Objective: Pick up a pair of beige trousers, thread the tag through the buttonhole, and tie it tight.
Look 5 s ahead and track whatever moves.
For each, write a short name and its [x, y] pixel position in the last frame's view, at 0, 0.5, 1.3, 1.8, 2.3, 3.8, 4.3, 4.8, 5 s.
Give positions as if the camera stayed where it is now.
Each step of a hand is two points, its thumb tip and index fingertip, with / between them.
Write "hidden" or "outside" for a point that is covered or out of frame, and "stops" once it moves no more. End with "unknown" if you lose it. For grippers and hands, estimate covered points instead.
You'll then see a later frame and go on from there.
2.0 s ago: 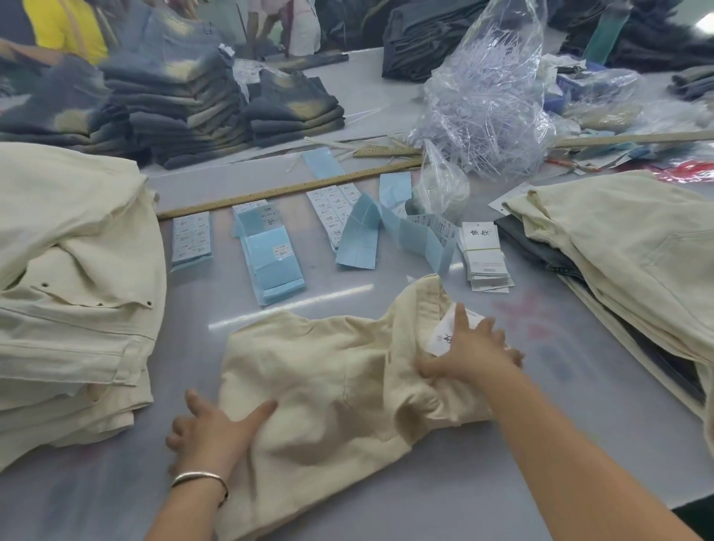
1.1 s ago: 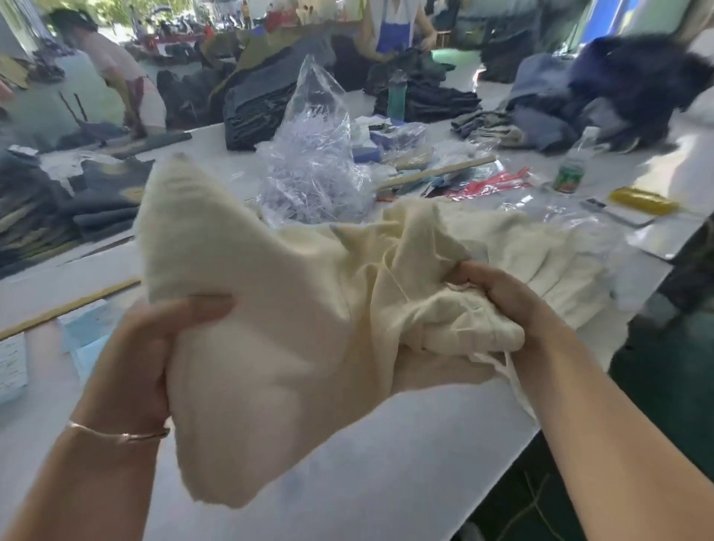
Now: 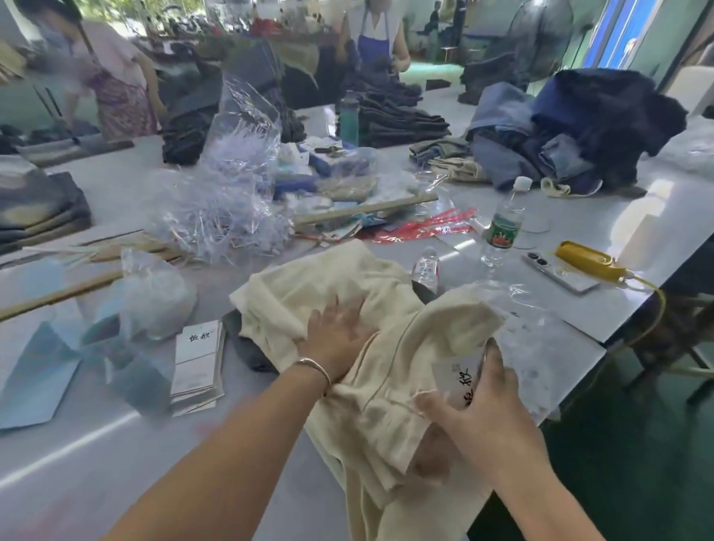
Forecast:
beige trousers: [374, 340] [375, 323] stops
left hand: [370, 325]/[360, 297] [187, 423]/[195, 429] outside unknown
right hand: [410, 387]/[482, 332] [210, 417]/[188, 371] outside unknown

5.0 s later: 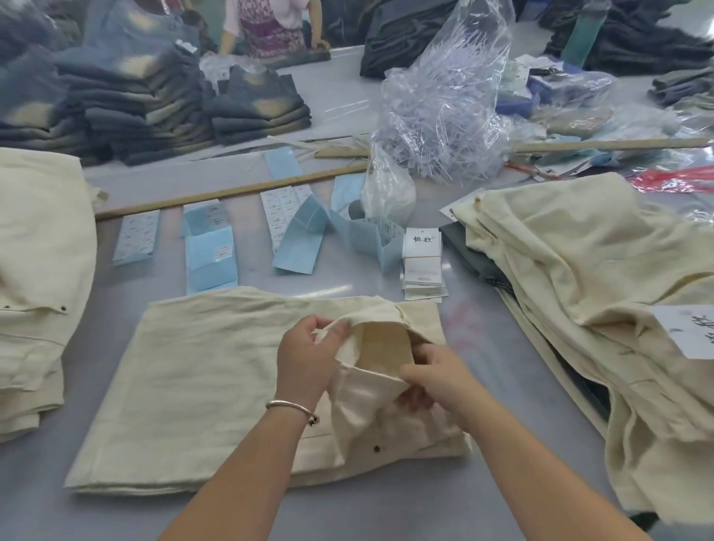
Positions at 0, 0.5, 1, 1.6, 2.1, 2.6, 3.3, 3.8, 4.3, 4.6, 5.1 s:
beige trousers: [268, 385] [272, 389] [277, 390] [272, 383] [273, 385] [273, 383] [280, 383] [280, 382] [281, 383] [271, 390] [289, 393]
left hand: [344, 315]/[340, 330] [345, 362]/[336, 300] [301, 304]/[302, 300] [361, 333]/[356, 331] [337, 378]/[328, 362] [395, 396]/[405, 373] [412, 367]/[411, 356] [410, 371]/[411, 361] [337, 322]/[332, 290] [310, 305]/[319, 320] [443, 362]/[442, 350]
right hand: [403, 374]/[401, 369] [418, 297]/[409, 305] [390, 311]/[407, 311] [381, 273]/[382, 292] [380, 317]/[382, 318] [435, 349]/[431, 332] [427, 362]/[418, 370] [430, 361]/[427, 369] [447, 358]/[453, 368] [389, 414]/[385, 387] [467, 356]/[459, 347]

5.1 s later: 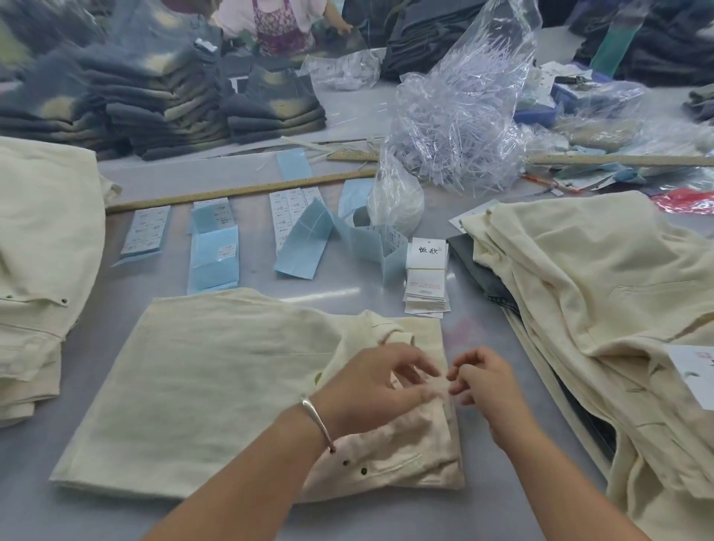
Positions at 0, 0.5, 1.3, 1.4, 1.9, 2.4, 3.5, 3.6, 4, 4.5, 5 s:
long curled blue label strip: [370, 234] [370, 234] [338, 253] [340, 245] [350, 248] [330, 243] [351, 224] [356, 219] [355, 228] stops
left hand: [433, 387]/[434, 374] [299, 313]/[307, 312] [287, 271]/[300, 269] [282, 270]/[297, 269] [281, 260]/[273, 260] [274, 256]/[280, 253] [319, 191]/[327, 211] [311, 193]/[318, 213] [258, 230]/[249, 214] [279, 251]/[268, 235] [281, 239]/[277, 227]
right hand: [463, 379]/[456, 368] [408, 328]/[397, 319] [324, 241]/[303, 217] [326, 254]/[316, 250] [339, 280]/[325, 272] [337, 247]/[321, 242] [357, 272]/[366, 238] [373, 247]/[381, 243] [387, 234]/[390, 215] [295, 256]/[297, 252] [298, 251]/[296, 239]

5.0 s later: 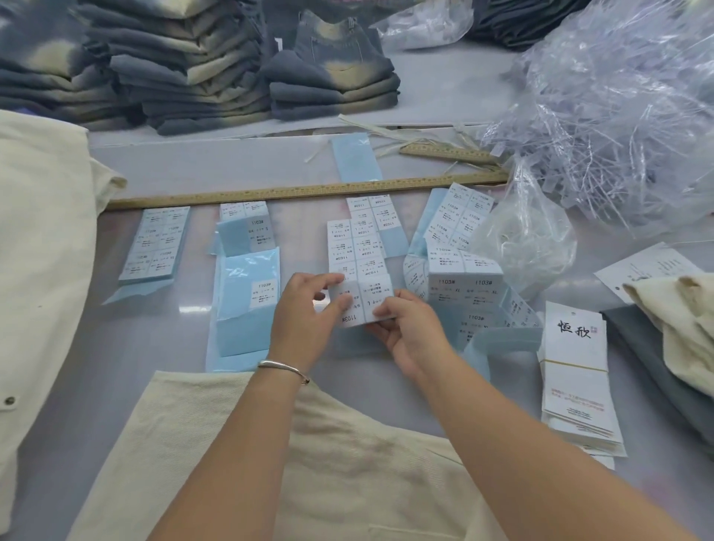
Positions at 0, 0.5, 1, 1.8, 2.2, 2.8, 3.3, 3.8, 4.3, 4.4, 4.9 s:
folded blue label sheet: [359, 277] [356, 281] [344, 287] [365, 312] stops
small white sticker: [347, 307] [349, 310] [325, 303] [575, 514] [588, 502] [592, 460] [589, 474] [623, 485] hidden hidden outside
white hang tag with calligraphy: [576, 366] [576, 366] [576, 366] [576, 366] [576, 366] [576, 366] [594, 380] outside outside outside hidden
left hand: [349, 294]/[344, 272] [342, 293]/[341, 283] [335, 298]/[334, 295] [544, 477]/[567, 481] [561, 465]/[586, 469] [568, 428]/[589, 429] [561, 438]/[585, 444] [586, 446]/[616, 454] unknown
right hand: [374, 315]/[374, 299] [376, 290]/[365, 286] [376, 294]/[366, 292] [574, 412]/[578, 390] [576, 339]/[590, 303] [554, 334]/[567, 302] [607, 328]/[604, 327] outside outside outside outside

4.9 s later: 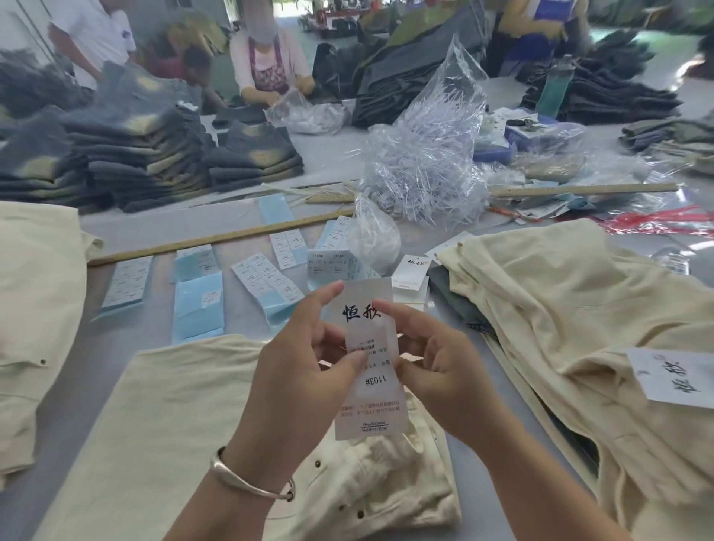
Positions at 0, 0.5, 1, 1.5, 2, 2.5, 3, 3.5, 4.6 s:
small white sticker: [371, 359] [378, 361] [377, 367] [347, 390] [312, 386] [329, 357] [328, 357] [319, 351] [349, 444]
white hang tag with calligraphy: [369, 358] [379, 357] [374, 358] [346, 385] [317, 375] [334, 345] [335, 345] [322, 340] [359, 432]
thin white tag string: hidden hidden hidden hidden hidden hidden [377, 228] [375, 188] [371, 330]
left hand: [366, 352]/[349, 281] [381, 355]/[373, 286] [389, 347]/[372, 321] [350, 333]/[342, 374] [301, 344]/[314, 350] [323, 317]/[335, 324] [325, 316]/[336, 322] [318, 312]/[327, 317] [368, 366]/[375, 383]
right hand: [392, 362]/[376, 307] [383, 364]/[385, 293] [380, 368]/[408, 278] [359, 379]/[366, 383] [378, 242]/[358, 230] [382, 238]/[391, 242] [375, 221]/[383, 225] [377, 164]/[383, 161] [357, 355]/[346, 357]

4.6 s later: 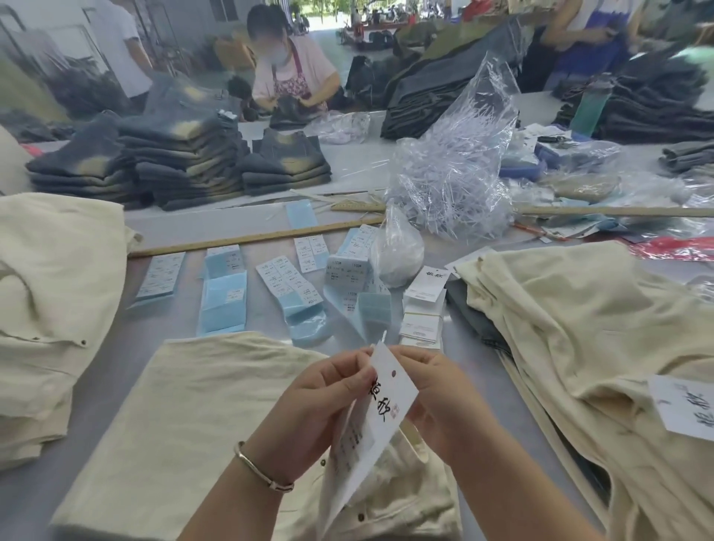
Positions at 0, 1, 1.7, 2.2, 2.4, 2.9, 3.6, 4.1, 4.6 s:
beige trousers: [240, 429] [240, 429] [240, 429] [240, 429] [240, 429] [240, 429] [240, 429] [240, 429] [258, 435]
small white sticker: [355, 444] hidden [403, 447] hidden hidden hidden hidden [427, 485] hidden
white hang tag with calligraphy: [365, 433] [373, 412] [403, 443] [390, 415] [385, 415] [394, 396] [456, 364] [425, 479] [430, 497]
thin white tag string: [384, 337] [407, 353] [411, 355] [408, 348] [403, 347] [386, 347] [392, 345] [389, 380] [368, 423]
left hand: [378, 371]/[384, 389] [398, 337]/[390, 369] [407, 353]/[422, 353] [397, 347]/[408, 347] [394, 354]/[398, 351] [366, 338]/[369, 340] [374, 334]/[373, 339] [375, 393]/[378, 389] [368, 427]/[362, 432]
right hand: [368, 360]/[358, 361] [399, 360]/[405, 395] [418, 366]/[410, 391] [417, 361]/[425, 391] [409, 362]/[393, 379] [394, 355]/[396, 371] [454, 318]/[429, 312] [397, 387]/[403, 404] [369, 422]/[369, 424]

